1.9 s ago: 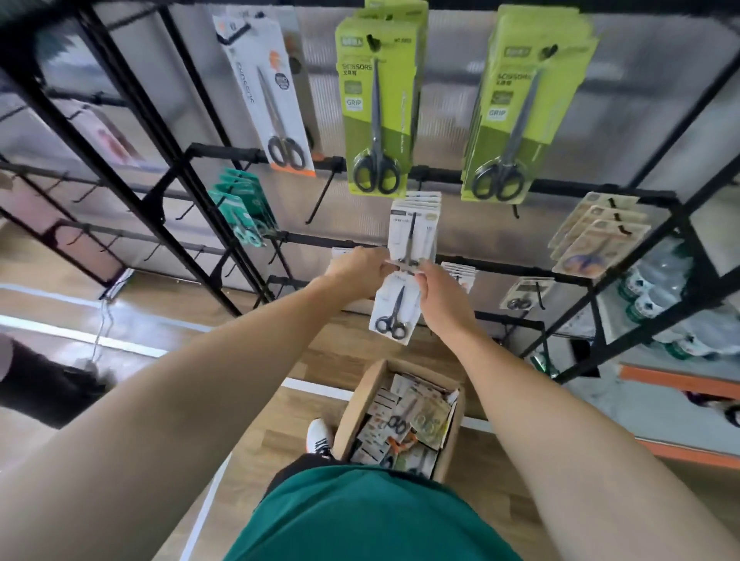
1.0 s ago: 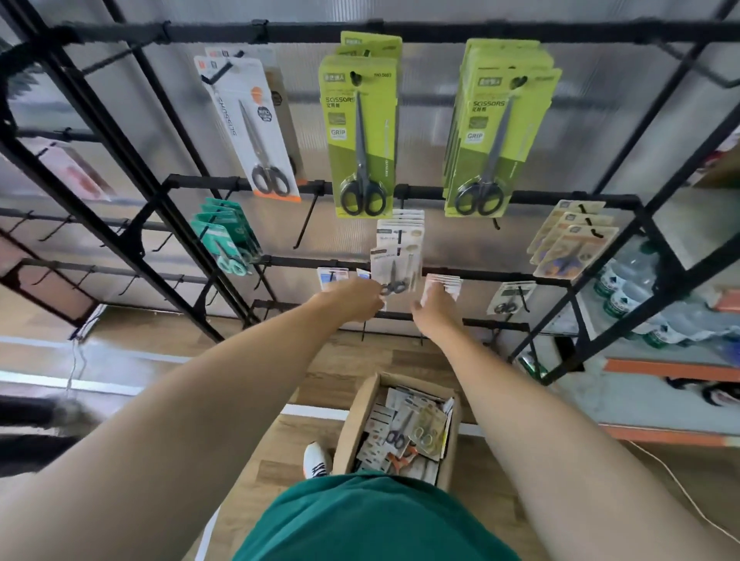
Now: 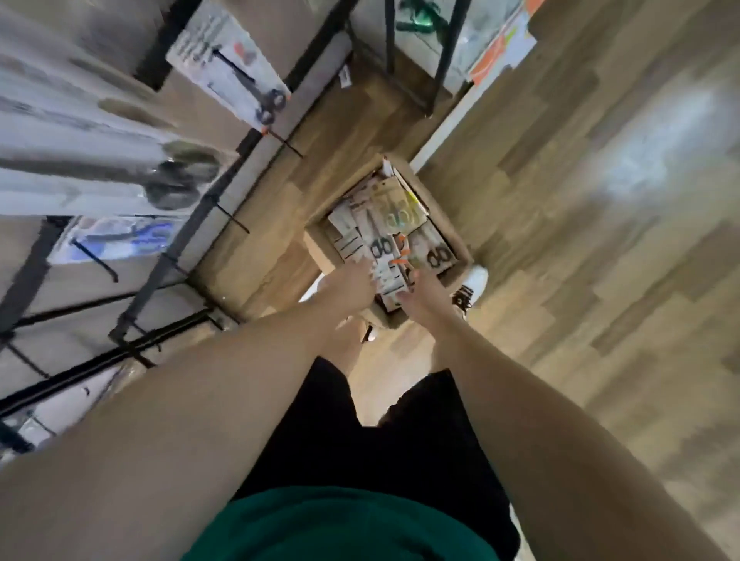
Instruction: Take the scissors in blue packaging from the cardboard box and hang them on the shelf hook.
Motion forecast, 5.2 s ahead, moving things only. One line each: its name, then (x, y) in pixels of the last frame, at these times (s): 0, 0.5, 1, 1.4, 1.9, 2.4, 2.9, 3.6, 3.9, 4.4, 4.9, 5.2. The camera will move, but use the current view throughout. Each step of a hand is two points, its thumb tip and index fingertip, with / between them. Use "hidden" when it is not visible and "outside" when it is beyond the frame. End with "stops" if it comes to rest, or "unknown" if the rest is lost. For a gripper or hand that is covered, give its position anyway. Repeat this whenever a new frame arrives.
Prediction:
white pack of dark-handled scissors: (375, 231) (375, 231) (375, 231) (388, 267) (389, 277) (387, 276) (388, 267) (382, 280) (385, 279) (383, 280) (335, 305) (299, 307)
white scissors pack with orange back label: (431, 248) (431, 248) (431, 248) (417, 249) (417, 250) (414, 250) (399, 241) (399, 246) (386, 250) (405, 271) (371, 322) (330, 336)
left hand: (374, 279)/(368, 271) (382, 270)/(377, 261) (395, 267)/(389, 244) (392, 272)/(392, 264) (381, 253)/(375, 235) (380, 250)/(380, 250) (367, 255)/(372, 257) (359, 256)/(359, 259) (361, 258)/(360, 262) (368, 276)/(375, 282) (310, 314)/(327, 308) (254, 324)/(268, 313)
right hand: (401, 291)/(411, 275) (414, 283)/(418, 273) (417, 267)/(439, 246) (414, 268)/(426, 264) (412, 264)/(414, 264) (428, 264)/(423, 265) (412, 264)/(413, 259) (401, 264)/(412, 239) (401, 267)/(401, 267) (402, 261)/(405, 278) (358, 257)/(370, 285) (294, 262)/(309, 247)

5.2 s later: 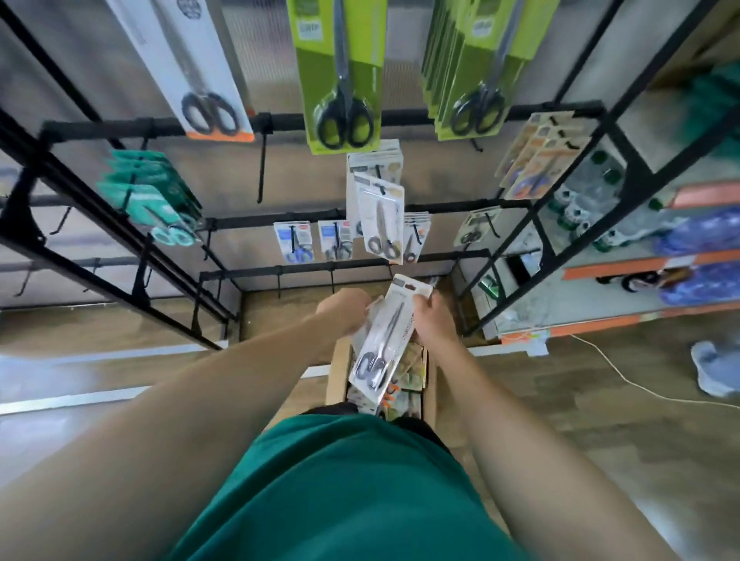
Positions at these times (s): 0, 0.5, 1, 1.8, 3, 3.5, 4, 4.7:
white pack of dark-handled scissors: (364, 330) (368, 315) (387, 304) (405, 302) (332, 265) (356, 264) (385, 247) (377, 219)
white scissors pack with orange back label: (388, 338) (378, 316) (435, 302) (472, 296) (391, 237) (384, 185) (384, 185) hidden
left hand: (358, 309)/(363, 313) (358, 297)/(367, 300) (383, 284)/(390, 284) (396, 273)/(403, 275) (311, 239)/(327, 238) (341, 239)/(345, 244) (357, 209)/(341, 221) (361, 236)/(350, 243)
right hand: (415, 293)/(415, 298) (417, 292)/(413, 293) (444, 273)/(434, 273) (449, 253)/(441, 252) (399, 184)/(393, 187) (386, 238)/(395, 237) (401, 207)/(397, 214) (401, 236)/(413, 227)

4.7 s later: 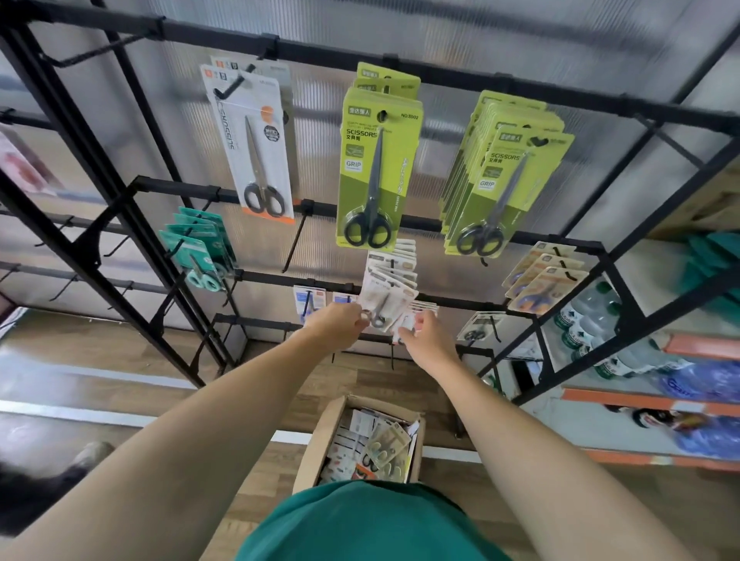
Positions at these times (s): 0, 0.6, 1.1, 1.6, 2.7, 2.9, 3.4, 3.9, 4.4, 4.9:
white pack of black scissors: hidden (386, 504) (386, 504) (386, 504) (372, 499) (374, 501) (370, 498) (373, 498) (389, 497) (420, 466)
white and orange scissors pack: hidden hidden hidden hidden (341, 496) (341, 496) (346, 492) (361, 479) (360, 489) (367, 462)
left hand: (365, 318)/(354, 322) (373, 434)/(370, 414) (396, 467)/(387, 451) (405, 471)/(402, 461) (337, 489)/(347, 491) (342, 484)/(351, 489) (348, 485)/(347, 489) (347, 497)/(342, 497) (355, 474)/(360, 482) (370, 433)/(381, 442)
right hand: (401, 325)/(415, 319) (398, 454)/(412, 437) (415, 506)/(422, 498) (409, 498)/(418, 496) (364, 508)/(365, 518) (359, 514)/(359, 520) (354, 505)/(354, 504) (370, 520)/(370, 515) (385, 505)/(385, 512) (421, 488)/(422, 486)

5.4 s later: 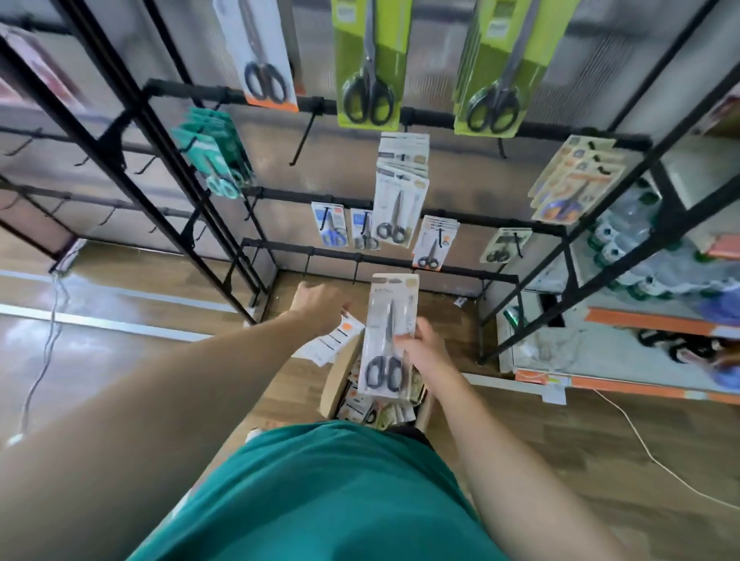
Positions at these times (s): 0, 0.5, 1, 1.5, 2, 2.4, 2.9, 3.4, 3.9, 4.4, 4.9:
white pack of black scissors: (388, 335) (296, 342) (199, 375) (152, 380) (175, 353) (178, 352) (229, 296) (330, 254) (353, 178) (347, 165) (301, 148)
white and orange scissors pack: (330, 340) (281, 343) (236, 347) (198, 362) (203, 314) (231, 300) (270, 282) (321, 253) (337, 225) (332, 225) (340, 242)
left hand: (328, 306)/(345, 310) (296, 297)/(307, 284) (234, 308)/(242, 315) (207, 327)/(212, 331) (210, 278)/(217, 285) (228, 269)/(236, 274) (269, 241)/(278, 245) (316, 210)/(327, 215) (333, 179)/(352, 176) (331, 181)/(345, 179) (345, 208)/(348, 212)
right hand: (391, 340)/(393, 324) (339, 316)/(340, 318) (281, 318)/(275, 338) (258, 322)/(264, 307) (283, 292)/(284, 293) (282, 292)/(283, 295) (341, 251)/(341, 256) (400, 224)/(396, 225) (412, 180)/(408, 183) (411, 169)/(421, 166) (377, 228)/(381, 220)

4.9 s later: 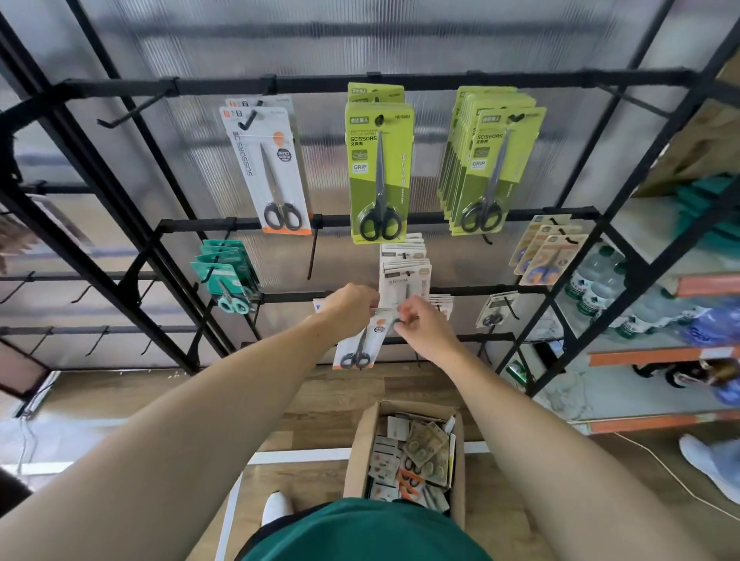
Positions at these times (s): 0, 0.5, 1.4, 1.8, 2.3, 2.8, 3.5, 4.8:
white and orange scissors pack: (364, 341) (353, 346) (270, 201) (282, 212) (268, 179) stops
left hand: (366, 310)/(368, 313) (350, 297)/(337, 286) (218, 129)/(194, 130) (230, 136)/(214, 134) (275, 224)/(262, 228) (350, 368)/(348, 352) (397, 443)/(403, 428) (408, 474)/(412, 469)
right hand: (397, 323)/(399, 315) (368, 304)/(361, 307) (243, 119)/(249, 124) (266, 124)/(271, 132) (292, 224)/(299, 220) (375, 379)/(385, 362) (398, 454)/(412, 459) (412, 494)/(413, 496)

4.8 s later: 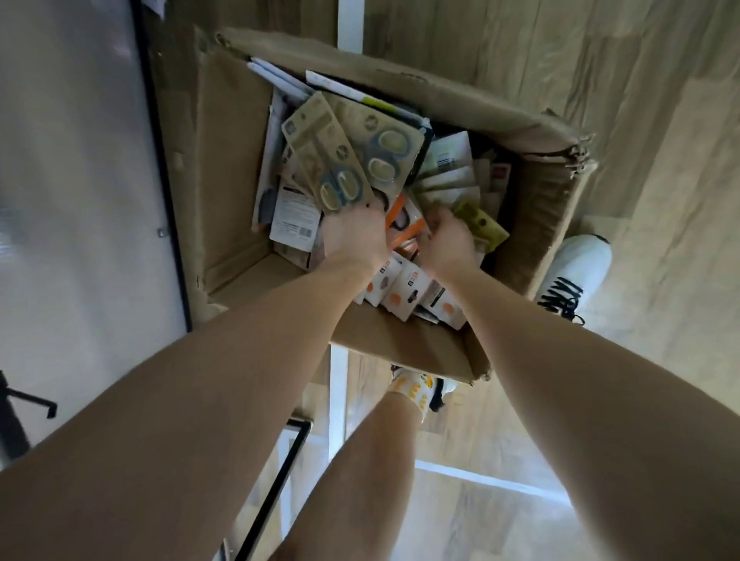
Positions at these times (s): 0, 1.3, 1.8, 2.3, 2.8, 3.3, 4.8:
white and orange scissors pack: hidden (389, 253) (428, 290) (391, 318) (313, 528) hidden hidden
white and orange scissors pack: hidden (442, 267) (455, 250) (407, 273) outside hidden hidden
left hand: (384, 229)/(375, 214) (374, 235)/(368, 198) (397, 276)/(371, 232) (338, 319)/(356, 295) outside/(258, 485) unknown
right hand: (423, 227)/(426, 220) (436, 232)/(449, 210) (444, 231)/(458, 212) (415, 278)/(437, 274) outside unknown

